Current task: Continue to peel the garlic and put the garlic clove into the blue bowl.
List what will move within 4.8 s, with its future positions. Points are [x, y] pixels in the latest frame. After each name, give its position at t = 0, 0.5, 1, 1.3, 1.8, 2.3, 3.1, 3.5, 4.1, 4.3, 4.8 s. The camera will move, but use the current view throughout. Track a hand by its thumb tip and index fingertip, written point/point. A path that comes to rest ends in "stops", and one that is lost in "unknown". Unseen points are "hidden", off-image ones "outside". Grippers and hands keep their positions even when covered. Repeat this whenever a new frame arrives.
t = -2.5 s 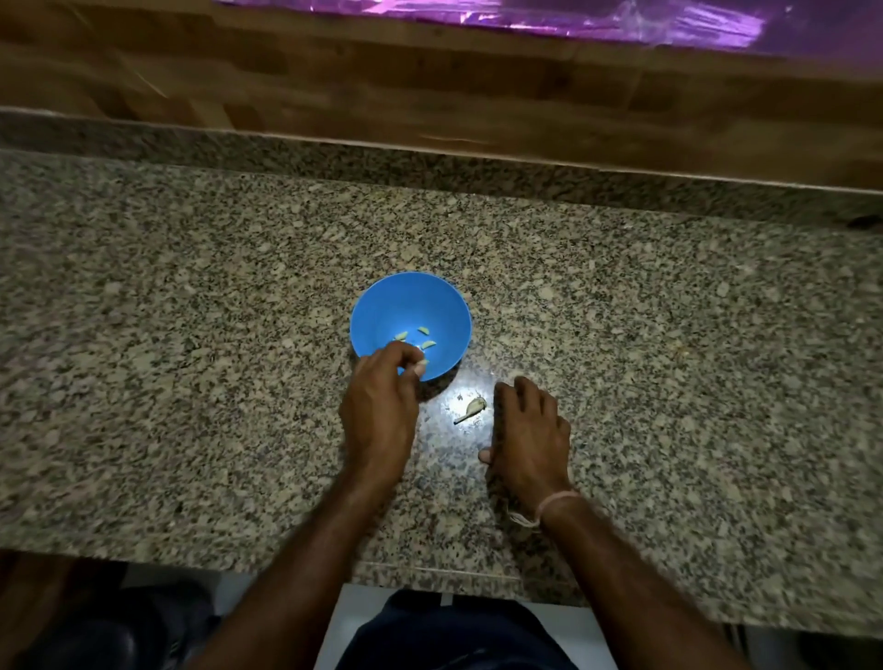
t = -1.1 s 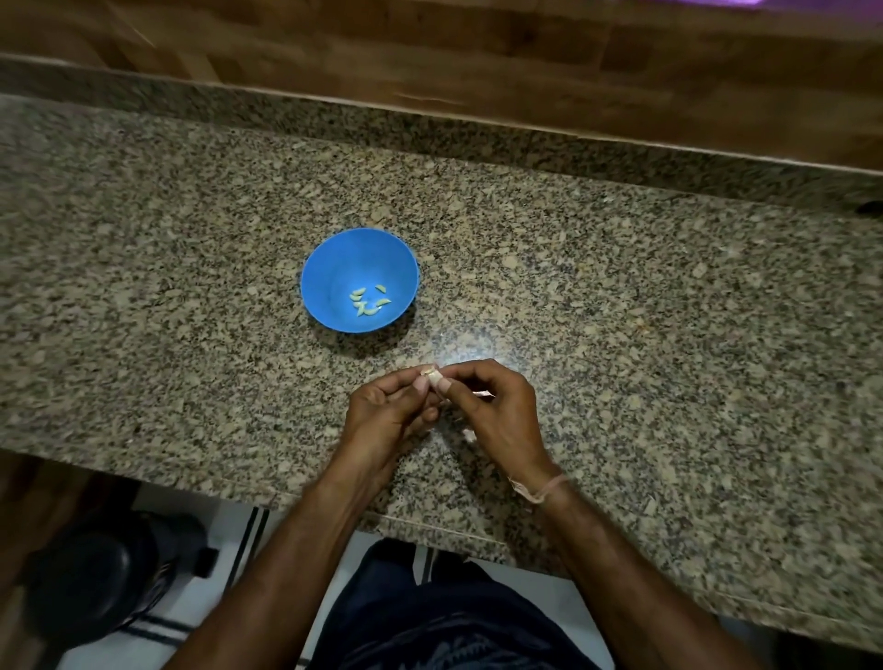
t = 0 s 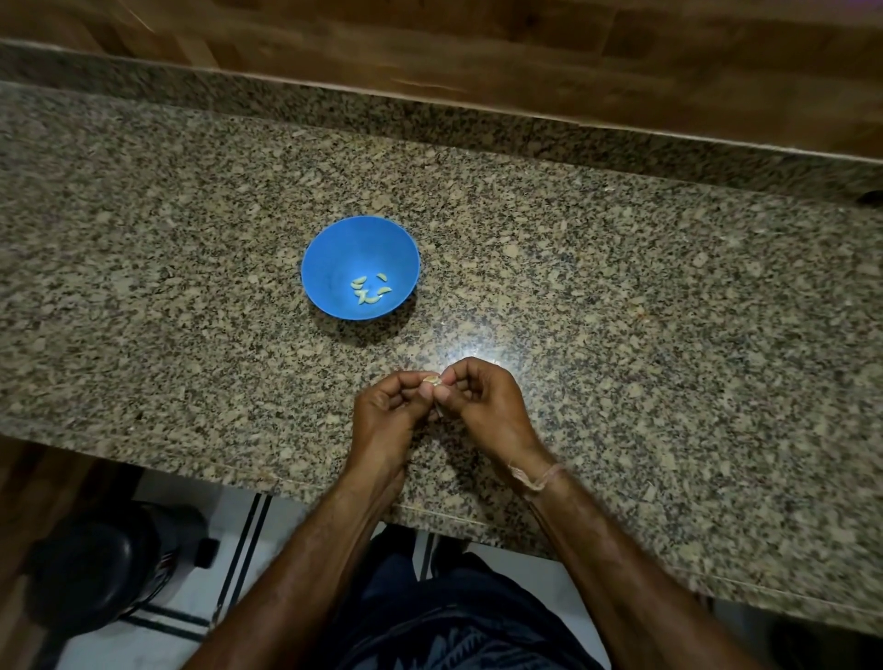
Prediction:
small garlic cluster with stem: [432, 380] [430, 377] [435, 379] [437, 386] [421, 382] [404, 382] [393, 369] stops
small garlic clove: hidden hidden hidden hidden hidden [426, 384] [425, 422] [412, 417] [418, 403] stops
left hand: [430, 389]/[434, 381] [424, 372]/[437, 363] [430, 379]/[445, 367] [432, 387]/[446, 381] [414, 383]/[427, 380] [394, 372]/[405, 370] [402, 429]/[392, 413] [404, 412]/[407, 411] [413, 388]/[415, 410] [417, 397]/[419, 419] [414, 403]/[413, 418]
right hand: [434, 389]/[441, 388] [439, 382]/[444, 372] [434, 388]/[445, 381] [437, 394]/[447, 392] [425, 387]/[430, 390] [430, 377]/[427, 383] [432, 422]/[428, 429] [415, 415]/[417, 423] [424, 393]/[419, 419] [426, 388]/[432, 411] [431, 390]/[434, 417]

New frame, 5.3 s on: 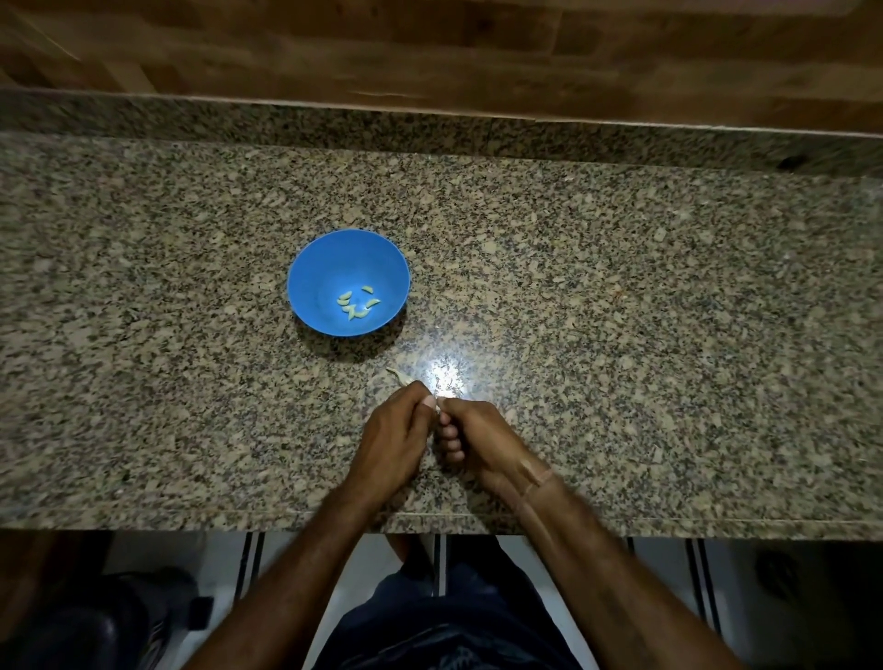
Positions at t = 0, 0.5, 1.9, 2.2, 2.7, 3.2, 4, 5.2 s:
left hand: [425, 396]/[421, 418] [419, 393]/[418, 413] [422, 400]/[428, 417] [416, 398]/[427, 419] [429, 396]/[430, 415] [425, 389]/[430, 391] [422, 391]/[426, 381] [422, 400]/[428, 415]
right hand: [439, 404]/[445, 422] [434, 400]/[441, 420] [431, 393]/[434, 423] [428, 395]/[429, 418] [437, 387]/[435, 404] [440, 387]/[440, 404] [437, 387]/[436, 400] [449, 390]/[453, 408]

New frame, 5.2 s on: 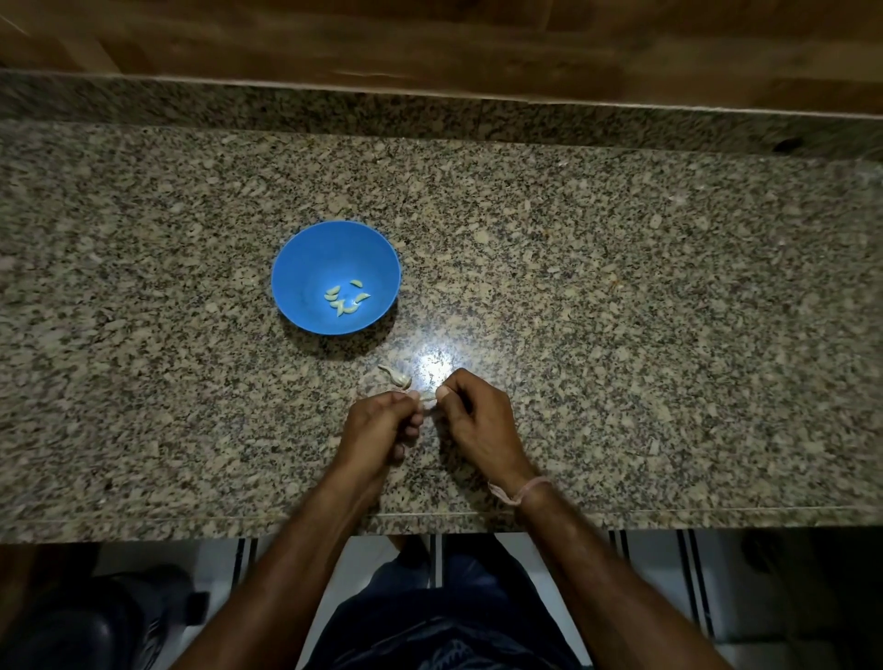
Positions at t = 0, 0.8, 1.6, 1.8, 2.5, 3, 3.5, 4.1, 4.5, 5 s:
small garlic clove: [426, 401] [424, 399] [364, 408] stops
thin garlic skin piece: hidden hidden hidden hidden hidden [457, 413] [414, 436] [418, 439] [417, 442] [323, 485]
thin garlic skin piece: hidden hidden [464, 435] hidden hidden hidden hidden [448, 449] [406, 455] [347, 463]
left hand: [417, 399]/[423, 415] [415, 398]/[420, 391] [464, 449]/[436, 414] [476, 431]/[458, 413] [510, 418]/[480, 407] [461, 414]/[465, 417] [416, 438]/[413, 442] [416, 442]/[415, 452] [417, 443]/[415, 452] [324, 488]/[325, 498]
right hand: [444, 389]/[448, 407] [436, 393]/[433, 402] [512, 434]/[510, 405] [519, 436]/[517, 408] [538, 411]/[533, 381] [530, 423]/[548, 368] [488, 467]/[501, 395] [456, 447]/[444, 437] [454, 432]/[441, 427] [377, 450]/[370, 467]

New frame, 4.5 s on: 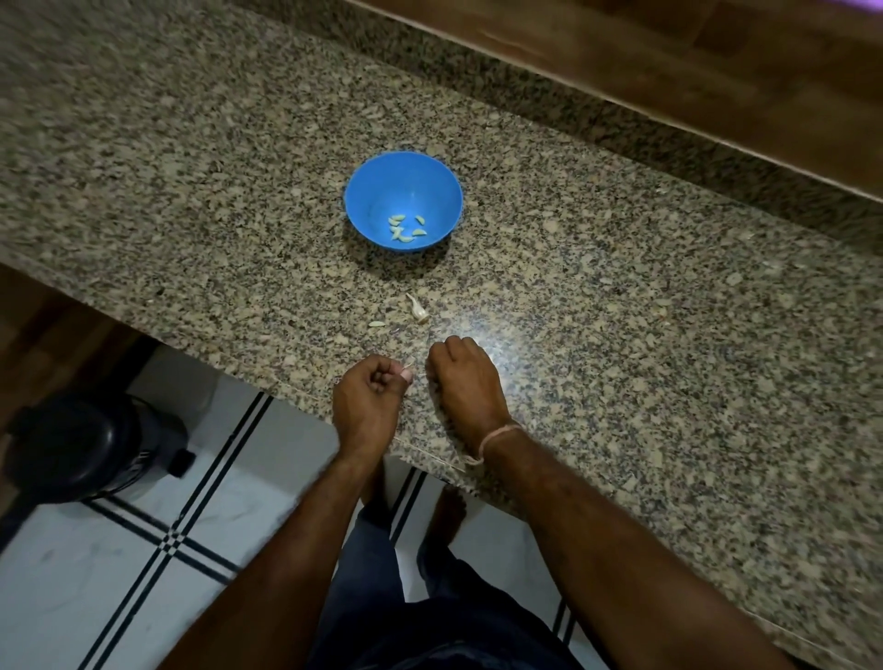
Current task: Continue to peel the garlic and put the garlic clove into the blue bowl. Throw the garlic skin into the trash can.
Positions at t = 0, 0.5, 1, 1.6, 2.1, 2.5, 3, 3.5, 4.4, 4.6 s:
thin garlic skin piece: [408, 369] [314, 359] outside outside hidden hidden hidden hidden hidden hidden
thin garlic skin piece: [394, 372] [341, 350] outside outside [42, 441] hidden hidden hidden hidden hidden
left hand: [409, 371]/[403, 375] [314, 362]/[311, 370] outside outside [25, 470]/[26, 474] [70, 453]/[69, 453] [38, 436]/[66, 440] outside [271, 330]/[273, 302] [335, 329]/[337, 308]
right hand: [446, 381]/[436, 369] [372, 355]/[359, 364] [13, 413]/[6, 425] outside [51, 444]/[45, 450] [83, 438]/[76, 439] [30, 437]/[50, 449] outside [301, 324]/[304, 314] [379, 328]/[391, 308]

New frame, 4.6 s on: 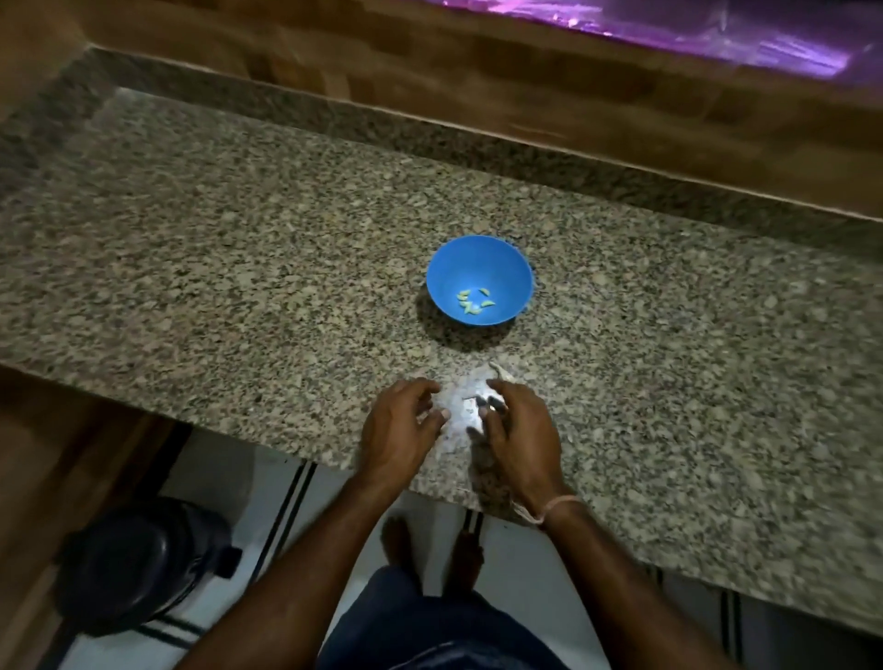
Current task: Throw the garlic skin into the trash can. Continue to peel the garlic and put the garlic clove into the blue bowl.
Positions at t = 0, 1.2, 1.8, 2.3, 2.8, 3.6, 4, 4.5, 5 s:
small garlic cluster with stem: [501, 373] [501, 373] [522, 371] [543, 368] [544, 374] [540, 365] [539, 367] [542, 374] [539, 384]
left hand: [445, 411]/[441, 389] [504, 365]/[520, 350] [516, 366]/[528, 358] [537, 366]/[548, 357] [538, 373]/[546, 367] [537, 359]/[543, 356] [536, 361]/[543, 356] [538, 373]/[546, 371] [533, 378]/[539, 379]
right hand: [485, 403]/[489, 381] [505, 402]/[538, 348] [545, 380]/[543, 365] [555, 371]/[553, 367] [550, 374]/[557, 384] [544, 372]/[551, 365] [547, 375]/[551, 365] [550, 377]/[554, 375] [547, 383]/[550, 385]

